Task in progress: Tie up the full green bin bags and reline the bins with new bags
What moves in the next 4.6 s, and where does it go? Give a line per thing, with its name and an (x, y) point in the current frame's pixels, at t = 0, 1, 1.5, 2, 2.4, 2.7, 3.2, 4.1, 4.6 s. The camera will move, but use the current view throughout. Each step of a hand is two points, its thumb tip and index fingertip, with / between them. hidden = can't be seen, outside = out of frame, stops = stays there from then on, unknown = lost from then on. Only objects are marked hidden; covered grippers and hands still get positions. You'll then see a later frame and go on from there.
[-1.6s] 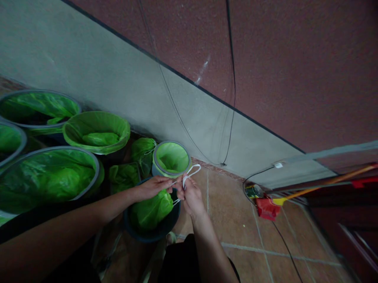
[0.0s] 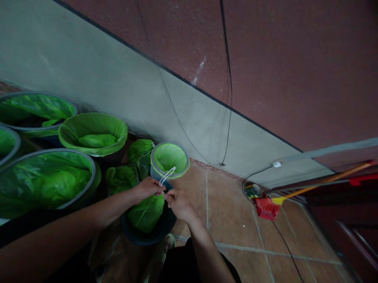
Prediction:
left hand: (168, 189)/(165, 194) (166, 189)/(164, 194) (156, 184)/(156, 190) (164, 183)/(159, 190) (167, 176)/(159, 187) (164, 195)/(162, 195) (165, 191)/(164, 196) (160, 192)/(164, 194) (163, 191)/(163, 193)
right hand: (166, 195)/(165, 203) (165, 188)/(164, 192) (175, 192)/(172, 194) (164, 186)/(167, 195) (162, 194)/(163, 199) (161, 192)/(162, 198) unknown

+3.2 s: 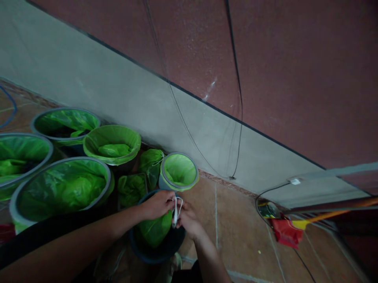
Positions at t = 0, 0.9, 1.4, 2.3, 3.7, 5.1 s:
full green drawstring bin bag: (155, 228) (155, 228) (156, 229) (156, 227) (151, 230) (149, 149)
left hand: (175, 204)/(174, 209) (170, 205)/(174, 206) (173, 203)/(173, 206) (162, 208)/(161, 209) (170, 204)/(169, 200) unknown

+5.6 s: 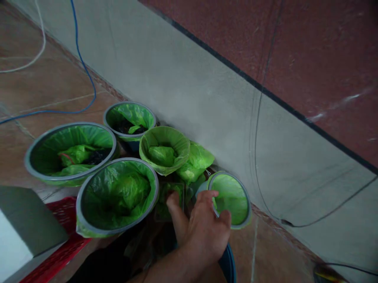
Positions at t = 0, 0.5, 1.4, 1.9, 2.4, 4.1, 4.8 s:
empty green bin bag: hidden (217, 191) outside hidden outside outside hidden

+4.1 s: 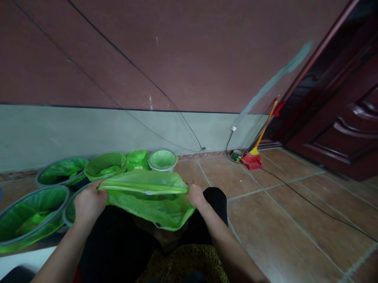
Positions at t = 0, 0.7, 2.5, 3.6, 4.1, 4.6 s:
empty green bin bag: (148, 198) (144, 199) (153, 185) (129, 229) (108, 254) (94, 271)
right hand: (189, 195)/(184, 187) (194, 197)/(189, 188) (205, 193)/(200, 193) outside (150, 201)/(151, 199) (135, 217)/(134, 222)

